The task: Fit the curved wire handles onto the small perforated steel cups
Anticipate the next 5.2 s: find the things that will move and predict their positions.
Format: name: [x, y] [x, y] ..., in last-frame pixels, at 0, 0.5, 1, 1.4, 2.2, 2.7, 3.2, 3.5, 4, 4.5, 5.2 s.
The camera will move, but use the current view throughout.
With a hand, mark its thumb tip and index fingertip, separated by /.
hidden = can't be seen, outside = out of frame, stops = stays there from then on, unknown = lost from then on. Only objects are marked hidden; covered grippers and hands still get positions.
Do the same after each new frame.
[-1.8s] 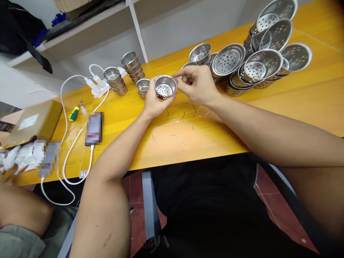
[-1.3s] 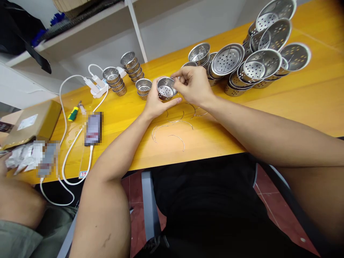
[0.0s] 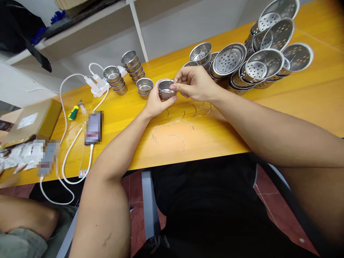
small perforated steel cup: [166, 89] [166, 89] [161, 87] [162, 87] [170, 89] [172, 84] stops
small perforated steel cup: [145, 85] [145, 85] [145, 85] [145, 85] [145, 85] [144, 85] [143, 84] [146, 81] [148, 81] [155, 84] [159, 82]
curved wire handle: hidden hidden hidden hidden hidden hidden hidden [190, 108] [179, 108] [182, 78] [182, 75]
left hand: [174, 99]/[169, 81] [175, 100]/[169, 81] [170, 94]/[162, 78] [171, 95]/[162, 78] [171, 93]/[163, 76] [150, 88]/[134, 74] [152, 87]/[137, 77] [157, 82]/[140, 72] [160, 82]/[143, 71] [170, 89]/[154, 74] [169, 90]/[157, 72]
right hand: [164, 91]/[174, 87] [163, 95]/[175, 89] [166, 98]/[166, 78] [166, 97]/[164, 91] [173, 96]/[172, 97] [170, 91]/[167, 88] [192, 111]/[192, 106] [196, 118]/[202, 108] [178, 120]/[186, 114] [172, 81]/[171, 81] [171, 80]/[178, 81]

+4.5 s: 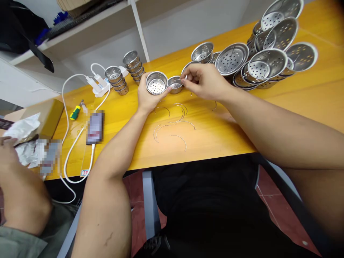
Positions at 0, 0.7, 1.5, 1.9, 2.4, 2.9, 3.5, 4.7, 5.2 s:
small perforated steel cup: [156, 84] [161, 82] [164, 85] [163, 87] [165, 89] [168, 88] stops
curved wire handle: [183, 78] [184, 74] [184, 75] [183, 75] [180, 78] [179, 79] [178, 81] [173, 89] [173, 89]
left hand: [172, 89]/[155, 74] [170, 90]/[159, 72] [171, 95]/[161, 74] [174, 95]/[161, 78] [177, 95]/[165, 80] [177, 98]/[167, 79] [179, 102]/[168, 81] [176, 102]/[171, 84] [179, 101]/[172, 85]
right hand: [173, 81]/[172, 81] [173, 80]/[180, 81] [173, 80]/[180, 81] [171, 81]/[180, 81] [170, 84]/[177, 83] [170, 85]/[176, 84] [167, 87]/[178, 86] [171, 97]/[176, 89] [165, 95]/[177, 91]

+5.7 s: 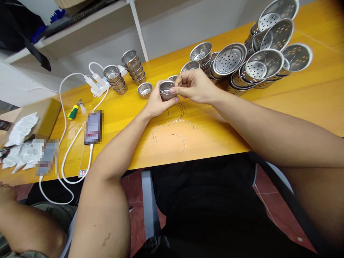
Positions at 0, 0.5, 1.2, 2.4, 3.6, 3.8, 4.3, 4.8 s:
small perforated steel cup: [167, 90] [163, 87] [186, 54] [172, 78] stops
small perforated steel cup: [145, 90] [145, 90] [145, 90] [149, 85] [154, 86] [153, 84] [154, 81] [156, 85]
curved wire handle: [183, 108] [183, 108] [183, 108] [183, 108] [177, 112] [177, 110] [172, 93] [176, 80]
left hand: [176, 101]/[171, 84] [176, 94]/[165, 76] [176, 97]/[164, 76] [156, 91]/[142, 77] [163, 90]/[150, 79] [162, 87]/[147, 74] [166, 87]/[148, 70] [169, 90]/[155, 77]
right hand: [166, 93]/[176, 91] [165, 94]/[167, 85] [179, 64]/[174, 58] [179, 111]/[186, 108] [182, 119]/[182, 118] [181, 117]/[182, 117] [167, 98]/[171, 97] [167, 84]/[171, 82]

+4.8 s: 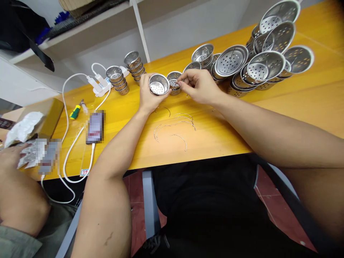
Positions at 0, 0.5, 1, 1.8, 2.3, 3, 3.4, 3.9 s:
small perforated steel cup: [159, 85] [159, 85] [162, 87] [172, 90] [168, 91] [171, 92] [169, 91] [164, 87]
curved wire handle: [178, 80] [179, 78] [179, 77] [177, 81] [176, 87] [176, 89] [174, 88] [172, 85]
left hand: [171, 90]/[157, 77] [172, 89]/[157, 74] [174, 92]/[161, 78] [184, 102]/[173, 82] [174, 99]/[174, 85] [178, 104]/[175, 85] [178, 102]/[173, 83] [177, 93]/[167, 73]
right hand: [169, 85]/[173, 83] [167, 85]/[173, 79] [167, 84]/[173, 77] [169, 85]/[173, 82] [176, 95]/[178, 91] [175, 96]/[179, 92] [172, 96]/[175, 84] [170, 101]/[170, 87]

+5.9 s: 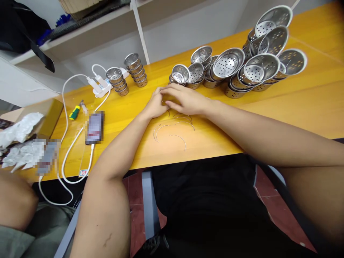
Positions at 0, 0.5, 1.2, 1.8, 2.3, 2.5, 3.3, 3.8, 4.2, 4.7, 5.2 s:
small perforated steel cup: [114, 75] [114, 75] [114, 75] [118, 74] [116, 78] [112, 76] [172, 89] [175, 93] stops
small perforated steel cup: [117, 82] [117, 82] [117, 82] [120, 81] [119, 84] [115, 83] [163, 93] [144, 82] [148, 84] [152, 86] [152, 86]
left hand: [168, 107]/[169, 90] [169, 103]/[168, 92] [147, 82]/[137, 67] [144, 81]/[131, 76] [136, 80]/[122, 76] [127, 74]/[111, 77] [176, 104]/[167, 82] [157, 83]/[141, 70] unknown
right hand: [166, 104]/[157, 96] [167, 102]/[167, 86] [168, 101]/[168, 91] [169, 104]/[168, 95] [169, 106]/[168, 97] [169, 107]/[168, 98] [162, 104]/[161, 79] [167, 105]/[168, 88] [185, 113]/[186, 109] [186, 117]/[187, 119] [181, 119]/[183, 117]

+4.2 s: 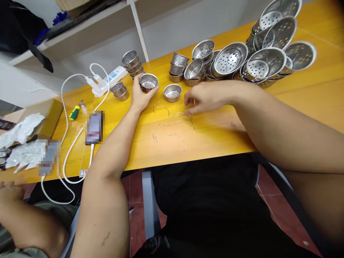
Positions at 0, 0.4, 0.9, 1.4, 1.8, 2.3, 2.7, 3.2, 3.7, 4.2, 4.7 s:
small perforated steel cup: [146, 83] [150, 84] [150, 85] [148, 83] [154, 82] [163, 86] [166, 86] stops
curved wire handle: [183, 114] [180, 113] [177, 113] [174, 101] [174, 78] [176, 76] [177, 76] [176, 79] [175, 82] stops
right hand: [184, 112]/[185, 108] [186, 116]/[186, 118] [181, 118]/[183, 116] [165, 105]/[168, 103] [164, 80]/[170, 80] [164, 79]/[168, 75] [164, 80]/[169, 76] [165, 80]/[171, 79] [168, 81]/[172, 83] [165, 87]/[172, 83] [168, 91]/[177, 85]

